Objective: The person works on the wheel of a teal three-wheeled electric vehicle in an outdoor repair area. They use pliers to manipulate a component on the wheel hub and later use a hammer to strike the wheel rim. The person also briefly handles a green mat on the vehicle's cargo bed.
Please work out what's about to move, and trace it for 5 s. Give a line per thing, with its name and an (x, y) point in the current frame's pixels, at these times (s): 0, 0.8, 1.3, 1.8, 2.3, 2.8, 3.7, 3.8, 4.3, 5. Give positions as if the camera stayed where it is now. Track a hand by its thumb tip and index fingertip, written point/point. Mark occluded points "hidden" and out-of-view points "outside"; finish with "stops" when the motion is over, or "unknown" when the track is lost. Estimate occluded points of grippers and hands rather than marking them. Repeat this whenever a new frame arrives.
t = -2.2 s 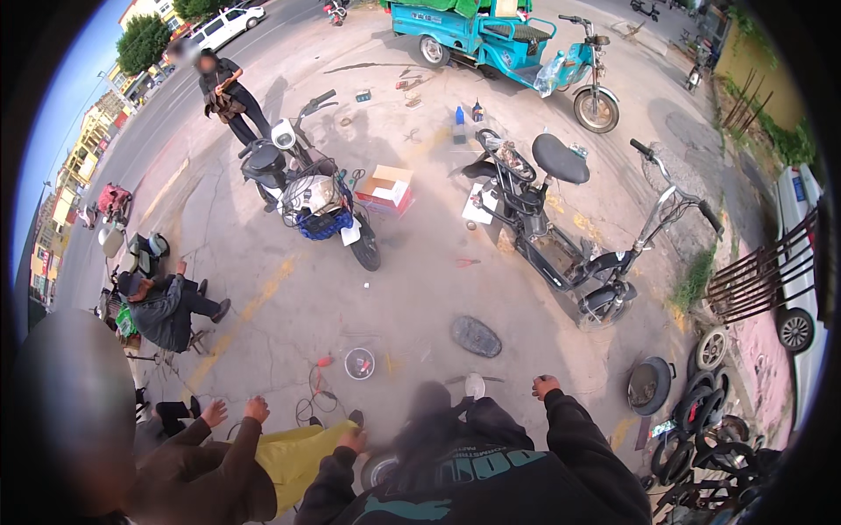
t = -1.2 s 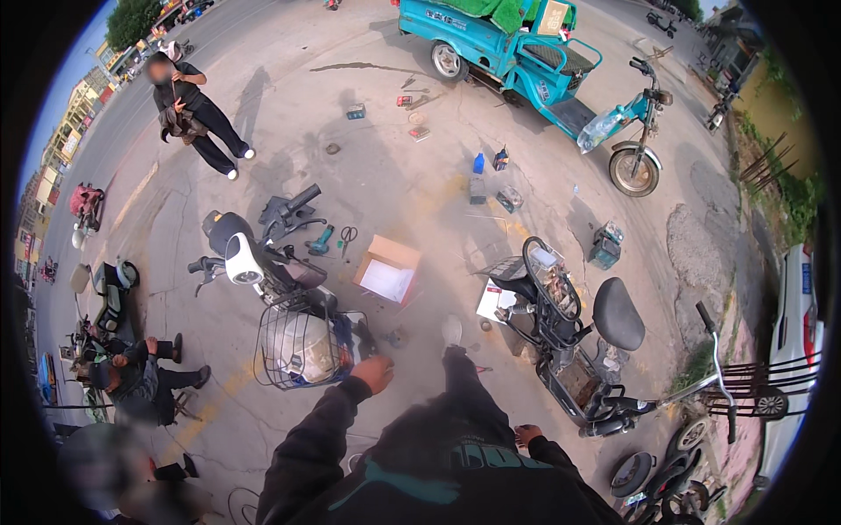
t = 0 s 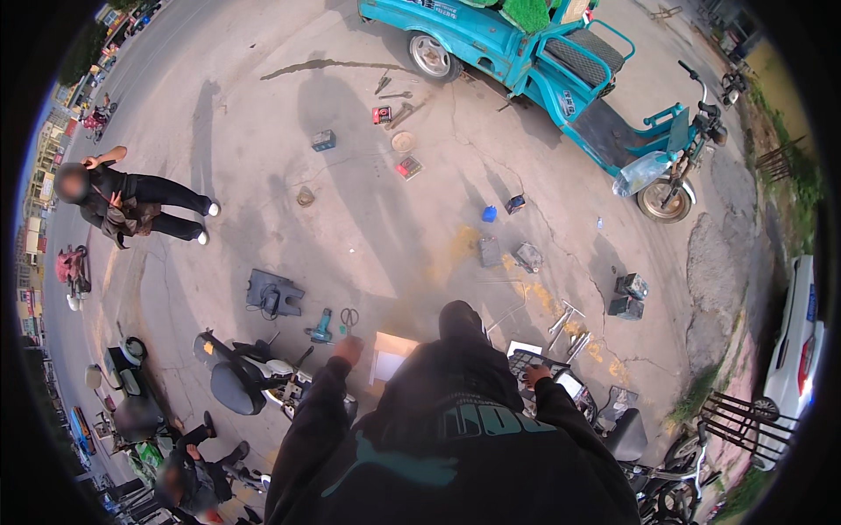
left hand: (360, 344)/(362, 348) (309, 273)/(314, 275) (264, 183)/(265, 187) (280, 123)/(280, 126) (341, 70)/(341, 73) (379, 97)/(383, 97) (375, 108)/(378, 110) (375, 107)/(377, 109) (381, 102)/(384, 102) (381, 105)/(385, 107)
right hand: (525, 365)/(521, 371) (449, 187)/(454, 192) (407, 181)/(413, 186) (383, 138)/(387, 141) (407, 86)/(415, 94) (456, 67)/(470, 67) (421, 51)/(421, 53) (426, 56)/(430, 60) (462, 67)/(472, 71) (404, 69)/(406, 74)

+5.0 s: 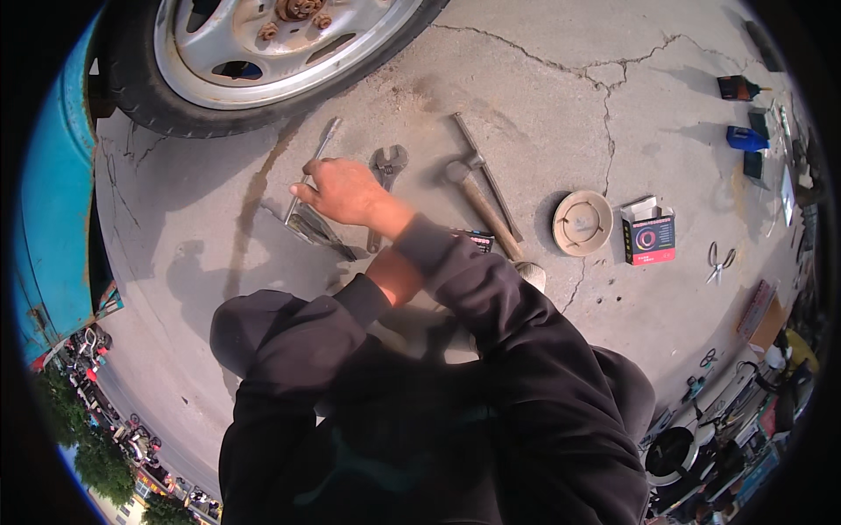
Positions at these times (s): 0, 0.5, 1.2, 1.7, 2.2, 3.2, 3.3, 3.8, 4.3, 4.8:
closed black and red inner tube box: (476, 241) (476, 241) (466, 257) (456, 248) (453, 254) (451, 255) (452, 254) (450, 254) (449, 253) (455, 257)
open black and red inner tube box: (648, 235) (648, 235) (648, 235) (648, 235) (648, 235) (641, 225) (639, 236) (621, 248) (662, 274) (650, 258)
round beige dish: (582, 223) (582, 223) (582, 223) (582, 223) (592, 224) (661, 239) stops
left hand: (422, 281)/(421, 265) (442, 338)/(434, 324) (434, 292)/(450, 245) (438, 272)/(459, 226) (439, 277)/(461, 244) (430, 279)/(467, 242) (432, 279)/(467, 242) (430, 278)/(467, 242) (431, 275)/(468, 240) (441, 281)/(475, 248)
right hand: (302, 189)/(319, 183) (655, 50)/(652, 44) (669, 134)/(668, 134) (635, 216)/(642, 201) (586, 234)/(610, 217) (630, 245)/(665, 214) (648, 241)/(680, 218) (602, 290)/(613, 286) (644, 306)/(655, 306) (595, 246)/(604, 246)

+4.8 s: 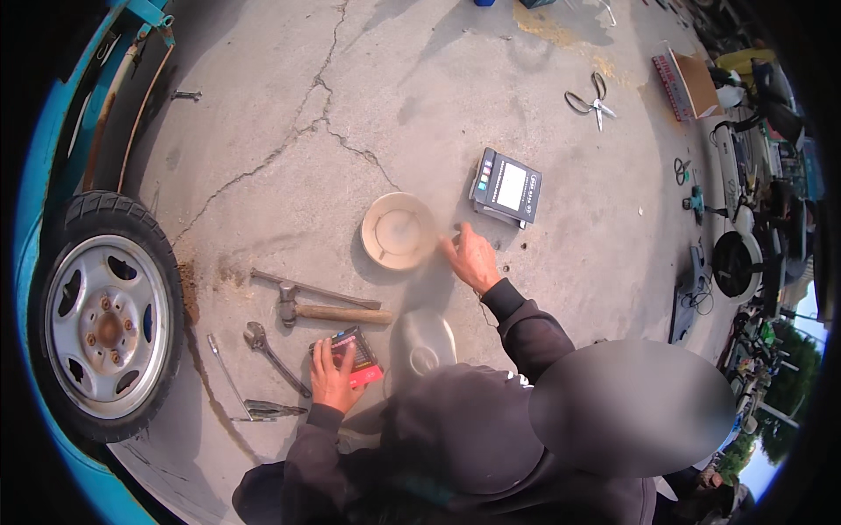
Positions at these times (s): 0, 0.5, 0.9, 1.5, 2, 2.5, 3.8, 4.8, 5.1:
dark-handled pliers: (273, 409) (273, 409) (273, 409) (273, 409) (273, 409) hidden (51, 295) (133, 453) (135, 438)
closed black and red inner tube box: (351, 358) (346, 380) (358, 374) (353, 360) (348, 365) stops
round beige dish: (399, 231) (475, 150) (442, 168) (435, 170) (435, 170) (435, 170) (435, 170) hidden hidden
thin metal cotter pin: hidden hidden (453, 214) (384, 240) (256, 398) (148, 443) (78, 433) (124, 496) (121, 456)
left hand: (361, 381)/(352, 344) (357, 404)/(337, 364) (366, 397)/(353, 357) (361, 375)/(336, 346) (245, 412)/(238, 401) (157, 457)/(154, 441) (85, 447)/(78, 429) (131, 507)/(137, 494) (133, 499)/(128, 467)
right hand: (447, 239)/(459, 227) (525, 166)/(520, 171) (475, 186)/(467, 194) (384, 246)/(391, 242) (252, 389)/(269, 383) (289, 399)/(274, 403) (96, 342)/(89, 319) (155, 425)/(118, 419) (162, 412)/(133, 404)

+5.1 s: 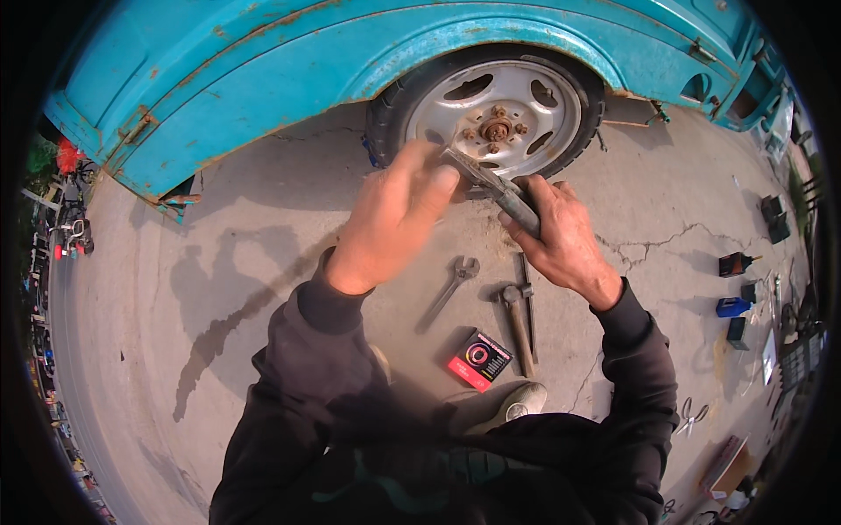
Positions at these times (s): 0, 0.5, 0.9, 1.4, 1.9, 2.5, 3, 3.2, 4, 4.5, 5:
dark-handled pliers: (497, 189) (487, 200) (491, 206) (502, 213) (500, 214) (511, 213) (513, 216) (508, 204) (509, 201) (514, 195) (509, 204)
thin metal cotter pin: (447, 150) (447, 157) (455, 164) (477, 165) (493, 178) (489, 174) (491, 177) (482, 165) (484, 163) (481, 157) (469, 171)
left hand: (457, 171)/(448, 163) (454, 186)/(442, 178) (449, 181)/(449, 178) (459, 186)/(461, 184) (474, 192)/(465, 195) (470, 195)/(469, 190) (473, 192)/(481, 174) (468, 181)/(474, 162) (468, 175)/(479, 158) (468, 179)/(472, 173) (469, 188)/(468, 193)
right hand: (516, 224)/(518, 189) (499, 242)/(498, 199) (504, 233)/(500, 169) (512, 236)/(516, 202) (507, 235)/(510, 204) (511, 232)/(515, 192) (523, 238)/(525, 203) (520, 235)/(525, 201) (522, 226)/(526, 188) (520, 223)/(527, 188) (521, 235)/(528, 201)

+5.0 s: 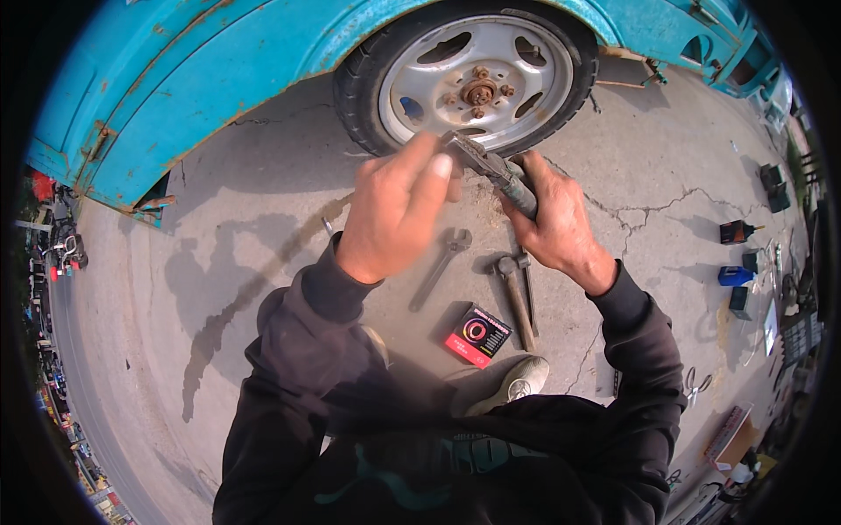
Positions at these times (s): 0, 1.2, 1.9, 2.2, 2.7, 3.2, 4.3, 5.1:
dark-handled pliers: (495, 173) (577, 284) hidden hidden hidden hidden hidden hidden
left hand: (445, 160)/(445, 165) (587, 235)/(575, 281) unknown
right hand: (510, 206)/(516, 169) (600, 337)/(609, 312) unknown

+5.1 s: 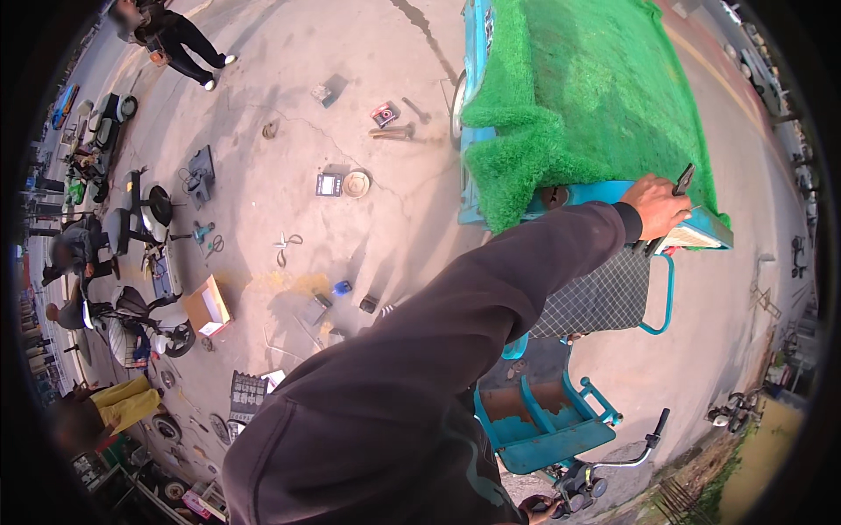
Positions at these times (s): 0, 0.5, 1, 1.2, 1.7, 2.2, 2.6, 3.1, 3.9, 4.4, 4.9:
dark-handled pliers: (673, 199) (676, 201) (676, 201) (664, 210) (633, 233) (672, 200) (679, 205) (680, 205) (680, 204) (677, 201) (674, 199)
left hand: (684, 216)/(678, 211) (687, 218)/(682, 215) (686, 218)/(681, 213) (684, 200)/(679, 191) (681, 201)/(675, 192) (682, 218)/(675, 214) (686, 225)/(680, 220) (684, 226)/(681, 219) (687, 226)/(683, 218) (684, 211)/(681, 203) (682, 219)/(678, 214)
right hand: (561, 502)/(561, 498) (559, 498)/(557, 496) (549, 501)/(546, 503) (546, 504)/(544, 510) (549, 499)/(545, 504) (559, 494)/(553, 497) (559, 500)/(552, 504) (557, 501)/(555, 501) (556, 509)/(561, 507) (542, 500)/(540, 503) (550, 499)/(545, 501)

